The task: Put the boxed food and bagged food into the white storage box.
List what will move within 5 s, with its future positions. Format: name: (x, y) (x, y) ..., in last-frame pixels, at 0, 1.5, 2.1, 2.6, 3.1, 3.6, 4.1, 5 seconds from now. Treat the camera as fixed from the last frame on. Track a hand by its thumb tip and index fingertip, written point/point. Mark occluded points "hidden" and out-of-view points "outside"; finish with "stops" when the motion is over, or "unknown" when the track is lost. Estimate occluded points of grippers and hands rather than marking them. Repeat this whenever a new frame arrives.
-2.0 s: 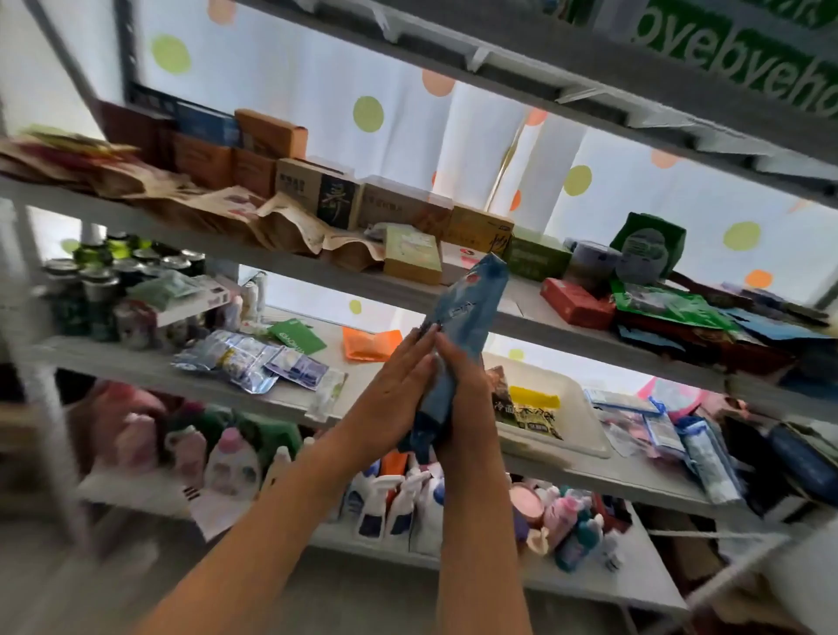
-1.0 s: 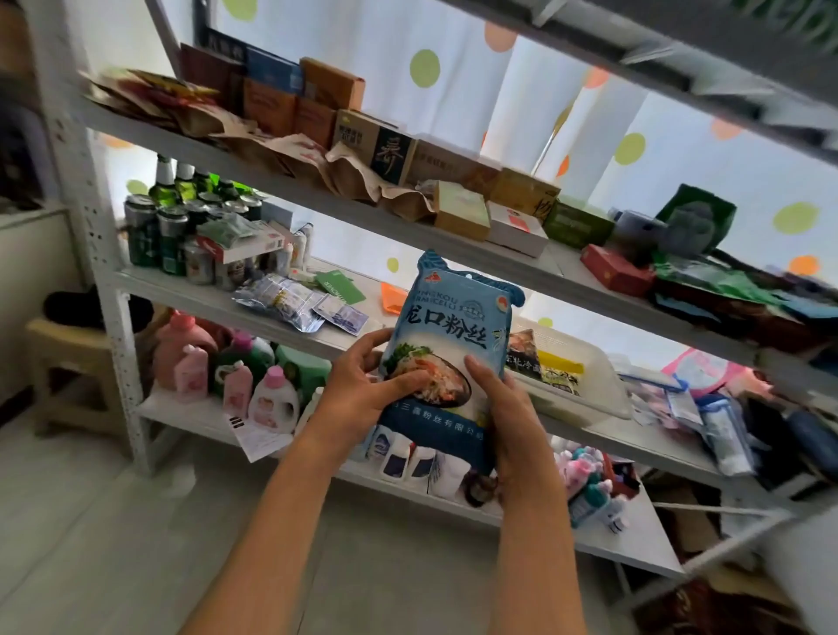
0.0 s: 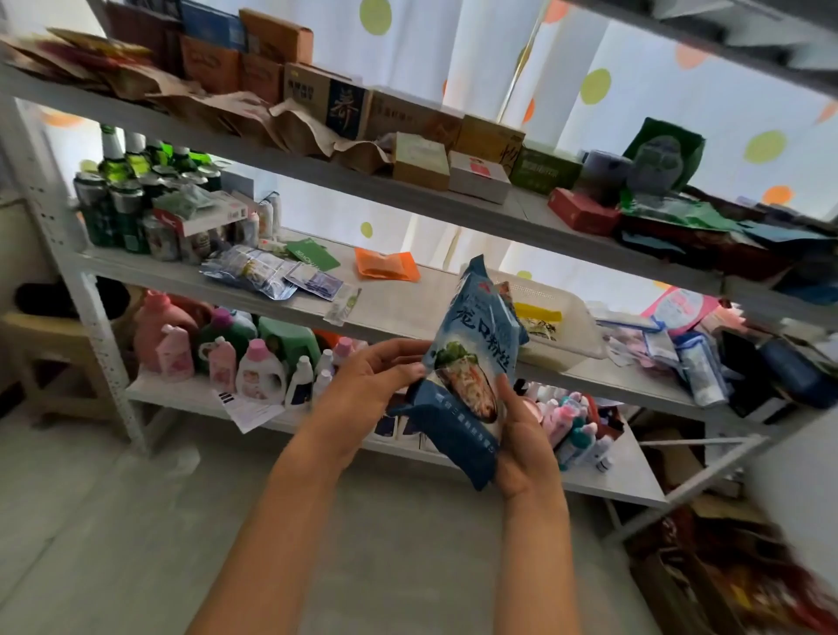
blue vermicelli bag: (469, 369) (615, 372) (536, 294) (527, 247) (545, 198) (520, 197) (523, 201) (530, 199)
small red carton: (583, 211) (583, 211) (583, 211) (583, 211) (583, 211) (583, 211) (572, 209) (597, 152)
left hand: (421, 367)/(438, 348) (671, 389)/(652, 371) (539, 283)/(527, 270) (518, 256)/(506, 211) (544, 228)/(553, 192) (537, 207)/(545, 186) (536, 208)/(540, 194) (539, 210)/(537, 194)
right hand: (491, 375)/(467, 370) (695, 395)/(707, 376) (569, 303)/(587, 288) (546, 251)/(563, 244) (574, 196)/(578, 188) (555, 194)/(555, 198) (560, 197)/(586, 195) (581, 142)/(623, 125)

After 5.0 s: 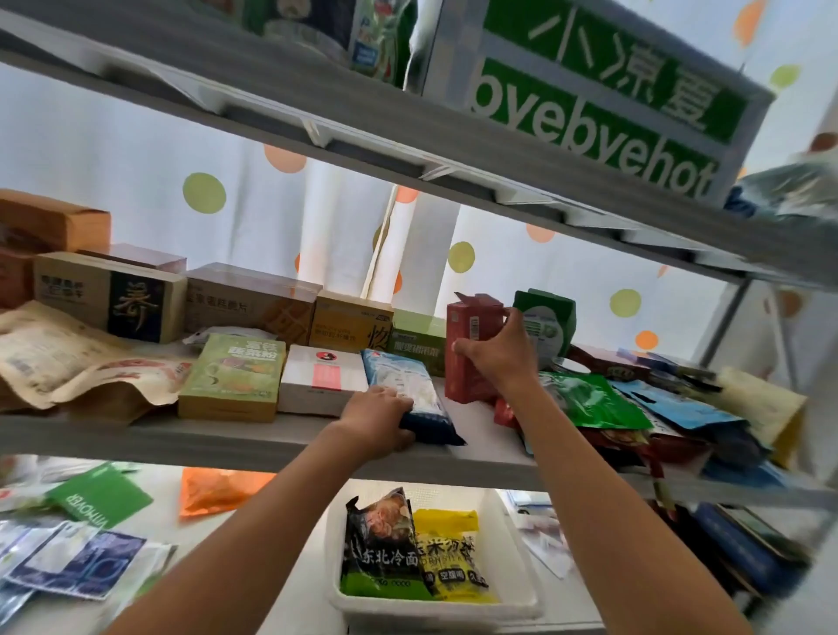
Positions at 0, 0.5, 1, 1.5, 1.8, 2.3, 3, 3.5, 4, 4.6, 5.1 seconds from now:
small red carton: (473, 348) (446, 379) (482, 497) outside outside outside outside outside outside outside (520, 594)
left hand: (413, 433)/(410, 403) (434, 441)/(414, 356) (494, 595)/(464, 431) outside outside outside outside outside outside outside (508, 602)/(502, 587)
right hand: (451, 341)/(495, 317) (433, 404)/(472, 331) (485, 603)/(489, 454) outside outside outside outside outside outside outside (535, 613)/(544, 581)

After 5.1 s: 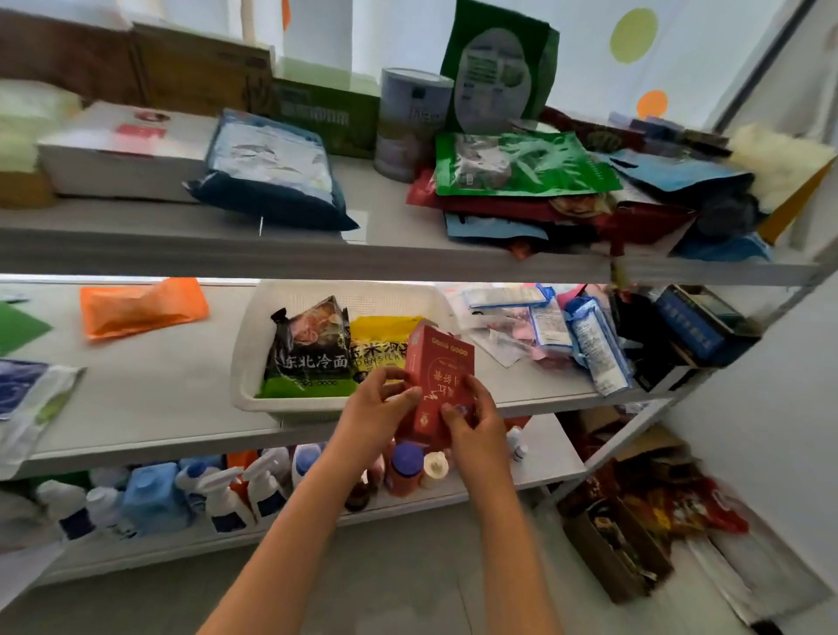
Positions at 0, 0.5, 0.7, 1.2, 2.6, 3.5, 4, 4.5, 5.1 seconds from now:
small red carton: (436, 384) (419, 331) (415, 336) (415, 335) (414, 345) stops
green goji berry pouch: (524, 164) (524, 164) (524, 164) (524, 164) (516, 163) (552, 119) (594, 152) (319, 452) outside
left hand: (418, 391)/(412, 379) (403, 334)/(399, 327) (400, 334)/(391, 330) (404, 336)/(396, 333) (500, 203)/(497, 157) (525, 150)/(515, 145) (644, 206)/(637, 198) outside/(217, 591) unknown
right hand: (447, 399)/(464, 370) (420, 345)/(428, 323) (411, 345)/(413, 328) (410, 353)/(407, 331) (561, 203)/(550, 182) (638, 158)/(750, 27) (662, 212)/(633, 186) (468, 549)/(422, 468) outside

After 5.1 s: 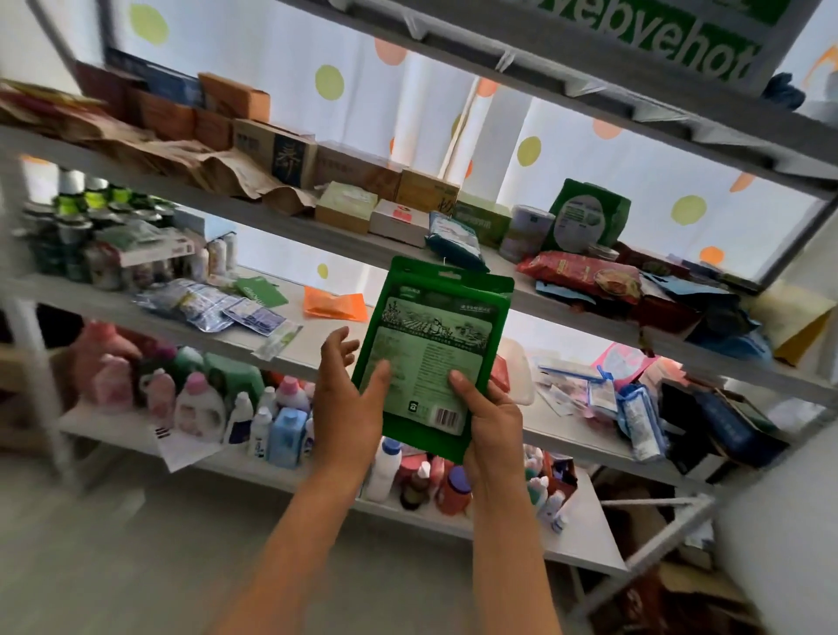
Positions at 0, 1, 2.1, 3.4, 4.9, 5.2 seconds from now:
green goji berry pouch: (429, 357) (298, 406) (344, 429) (443, 439) (462, 355) (467, 356)
left hand: (384, 359)/(351, 325) (304, 415)/(319, 407) (326, 431)/(283, 405) (431, 419)/(433, 417) (456, 363)/(445, 344) (466, 370)/(454, 356)
right hand: (449, 379)/(447, 371) (371, 407)/(343, 416) (385, 466)/(382, 447) (477, 446)/(481, 425) (479, 370)/(477, 369) (484, 373)/(479, 364)

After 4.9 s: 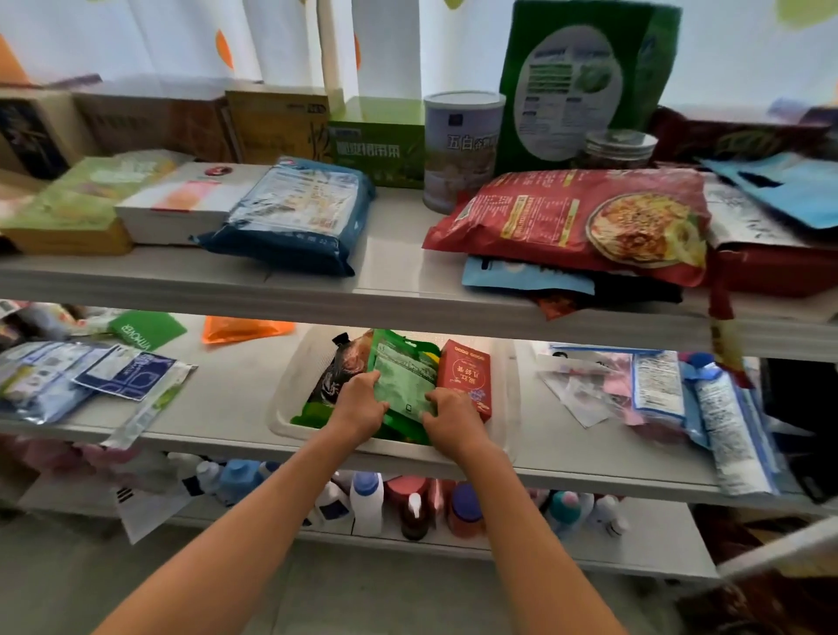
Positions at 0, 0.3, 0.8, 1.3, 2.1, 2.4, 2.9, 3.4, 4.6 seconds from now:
red snail noodle bag: (576, 223) (576, 223) (576, 223) (576, 223) (548, 188) (525, 127) (396, 76) (280, 207) outside
left hand: (387, 405)/(373, 370) (408, 408)/(396, 380) (430, 432)/(433, 390) (466, 296)/(475, 251) (547, 255)/(544, 171) (516, 183)/(497, 137) (373, 103)/(367, 144) (208, 250)/(220, 216) outside
right hand: (425, 411)/(429, 401) (433, 415)/(431, 392) (452, 421)/(443, 394) (552, 310)/(555, 263) (661, 189)/(630, 162) (567, 63)/(554, 47) outside (271, 184)/(306, 168) unknown

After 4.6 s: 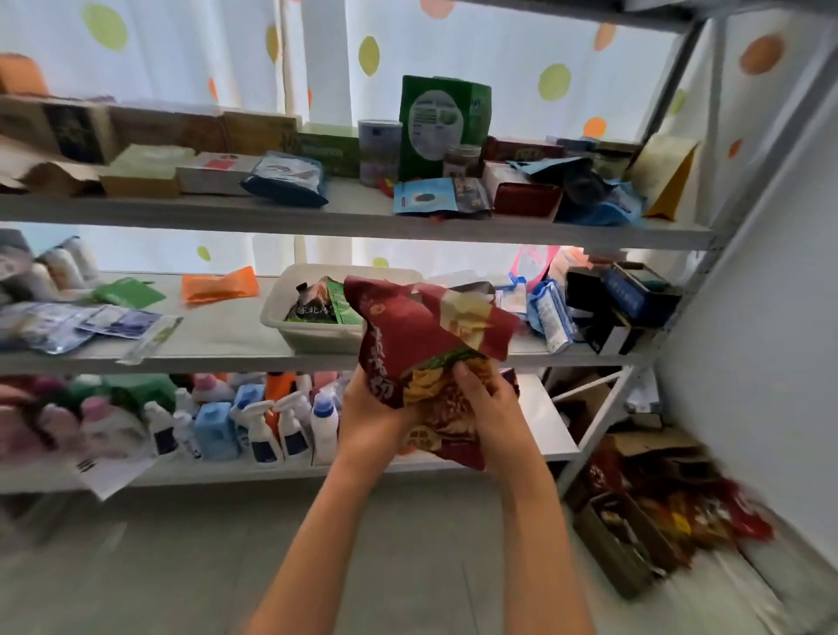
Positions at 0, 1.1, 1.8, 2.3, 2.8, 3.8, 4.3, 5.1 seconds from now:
red snail noodle bag: (428, 367) (642, 460) (533, 447) (542, 459) (559, 463) (396, 360) (324, 334) (315, 291)
left hand: (439, 397)/(408, 356) (583, 496)/(558, 441) (558, 517)/(538, 468) (522, 481)/(516, 455) (544, 502)/(514, 460) (386, 382)/(362, 363) (314, 348)/(295, 335) (316, 308)/(305, 287)
right hand: (448, 360)/(439, 352) (667, 488)/(644, 467) (604, 470)/(585, 449) (573, 484)/(571, 469) (583, 488)/(588, 475) (403, 374)/(417, 362) (334, 335)/(345, 328) (322, 292)/(330, 293)

